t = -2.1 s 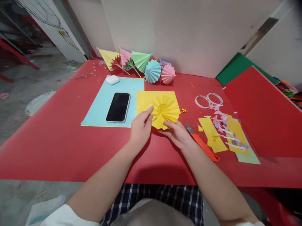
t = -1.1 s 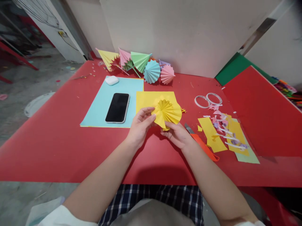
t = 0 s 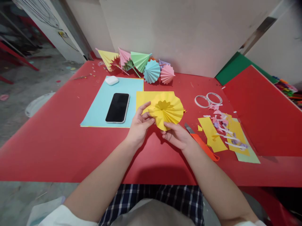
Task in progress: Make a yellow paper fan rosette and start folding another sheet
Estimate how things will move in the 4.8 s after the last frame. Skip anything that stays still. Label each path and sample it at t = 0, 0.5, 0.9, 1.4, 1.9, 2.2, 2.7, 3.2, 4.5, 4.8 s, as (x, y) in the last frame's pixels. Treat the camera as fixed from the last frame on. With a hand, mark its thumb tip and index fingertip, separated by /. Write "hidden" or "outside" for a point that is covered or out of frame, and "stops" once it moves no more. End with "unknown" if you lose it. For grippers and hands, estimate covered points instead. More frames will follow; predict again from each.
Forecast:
yellow pleated paper rosette: (165, 112) (167, 111) (167, 111) (168, 111) (167, 108) (170, 110) (166, 114) (167, 110) (159, 110) (158, 111)
left hand: (157, 120)/(150, 103) (158, 121)/(152, 105) (161, 122)/(153, 106) (161, 122)/(154, 107) (165, 124)/(158, 108) (163, 122)/(154, 107) (155, 116)/(149, 101) (154, 117)/(150, 104) (148, 111)/(146, 104) (145, 110)/(143, 103)
right hand: (164, 123)/(160, 121) (166, 120)/(162, 119) (166, 119)/(162, 117) (167, 118)/(163, 117) (173, 114)/(167, 111) (178, 112)/(180, 104) (171, 117)/(168, 111) (180, 109)/(175, 110) (169, 118)/(167, 113) (170, 116)/(168, 115)

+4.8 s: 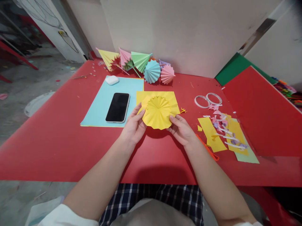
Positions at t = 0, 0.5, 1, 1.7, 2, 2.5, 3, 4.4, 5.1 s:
yellow pleated paper rosette: (158, 110) (160, 107) (162, 105) (163, 106) (164, 105) (164, 112) (158, 113) (165, 128) (163, 127)
left hand: (145, 110)/(143, 103) (150, 110)/(151, 106) (159, 117)/(158, 109) (153, 112)/(157, 109) (152, 112)/(154, 107) (160, 119)/(159, 111) unknown
right hand: (171, 116)/(168, 114) (172, 116)/(170, 113) (177, 113)/(172, 109) (178, 111)/(172, 108) (179, 112)/(170, 109) (171, 117)/(168, 114) (169, 119)/(166, 118) (174, 111)/(161, 115) (180, 117)/(174, 111)

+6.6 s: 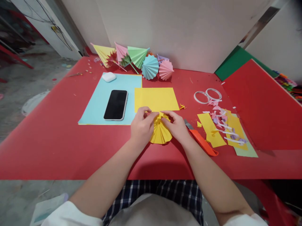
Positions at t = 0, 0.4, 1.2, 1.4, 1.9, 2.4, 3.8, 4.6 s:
yellow pleated paper rosette: (160, 127) (162, 129) (161, 114) (163, 115) (166, 121) (166, 121) (163, 119) (162, 114)
left hand: (152, 117)/(157, 114) (162, 120)/(160, 110) (154, 113)/(148, 105) (158, 116)/(152, 107) (161, 119)/(158, 111) (162, 118)/(159, 114) (161, 117)/(159, 115) (158, 115)/(154, 109)
right hand: (163, 118)/(160, 112) (164, 118)/(161, 112) (175, 108)/(171, 110) (175, 107)/(173, 107) (179, 106)/(174, 112) (178, 106)/(174, 112) (166, 113)/(169, 104) (175, 108)/(168, 108)

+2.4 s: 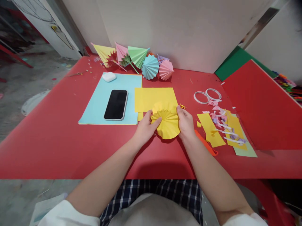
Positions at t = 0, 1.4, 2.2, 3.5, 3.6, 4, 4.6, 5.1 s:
yellow pleated paper rosette: (166, 121) (163, 119) (162, 114) (160, 124) (159, 124) (162, 127) (164, 130) (163, 126)
left hand: (162, 118)/(159, 114) (161, 117)/(159, 115) (158, 115)/(154, 109) (160, 116)/(159, 115) (159, 116)/(159, 114) (157, 112)/(163, 115) (157, 113)/(166, 116) (154, 111)/(160, 112)
right hand: (178, 106)/(174, 112) (166, 113)/(169, 104) (175, 108)/(168, 108) (164, 116)/(163, 108) (160, 118)/(160, 109) (169, 112)/(165, 115) (179, 109)/(168, 117) (182, 108)/(168, 111)

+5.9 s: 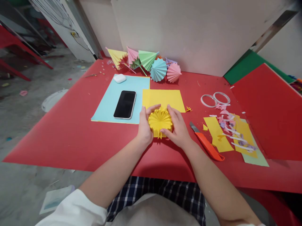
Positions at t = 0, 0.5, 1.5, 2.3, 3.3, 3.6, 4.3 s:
yellow pleated paper rosette: (160, 122) (158, 121) (162, 116) (165, 114) (169, 115) (172, 119) (172, 125)
left hand: (144, 106)/(160, 106) (143, 106)/(156, 107) (155, 110)/(151, 103) (157, 110)/(152, 103) (161, 111)/(161, 107) (164, 114)/(165, 111) (162, 113)/(166, 112)
right hand: (160, 130)/(168, 105) (157, 139)/(168, 105) (172, 115)/(176, 103) (179, 111)/(181, 102) (185, 109)/(181, 103) (193, 109)/(185, 103) (193, 110)/(180, 116)

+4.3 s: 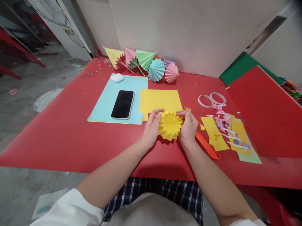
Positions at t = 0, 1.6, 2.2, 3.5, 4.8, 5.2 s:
left hand: (161, 113)/(164, 112) (164, 115)/(162, 104) (173, 122)/(173, 115) (158, 112)/(155, 108) (165, 116)/(165, 112) (164, 115)/(165, 113)
right hand: (191, 110)/(178, 116) (198, 109)/(181, 112) (192, 110)/(178, 120) (181, 110)/(178, 109) (184, 109)/(174, 111) (189, 109)/(175, 114)

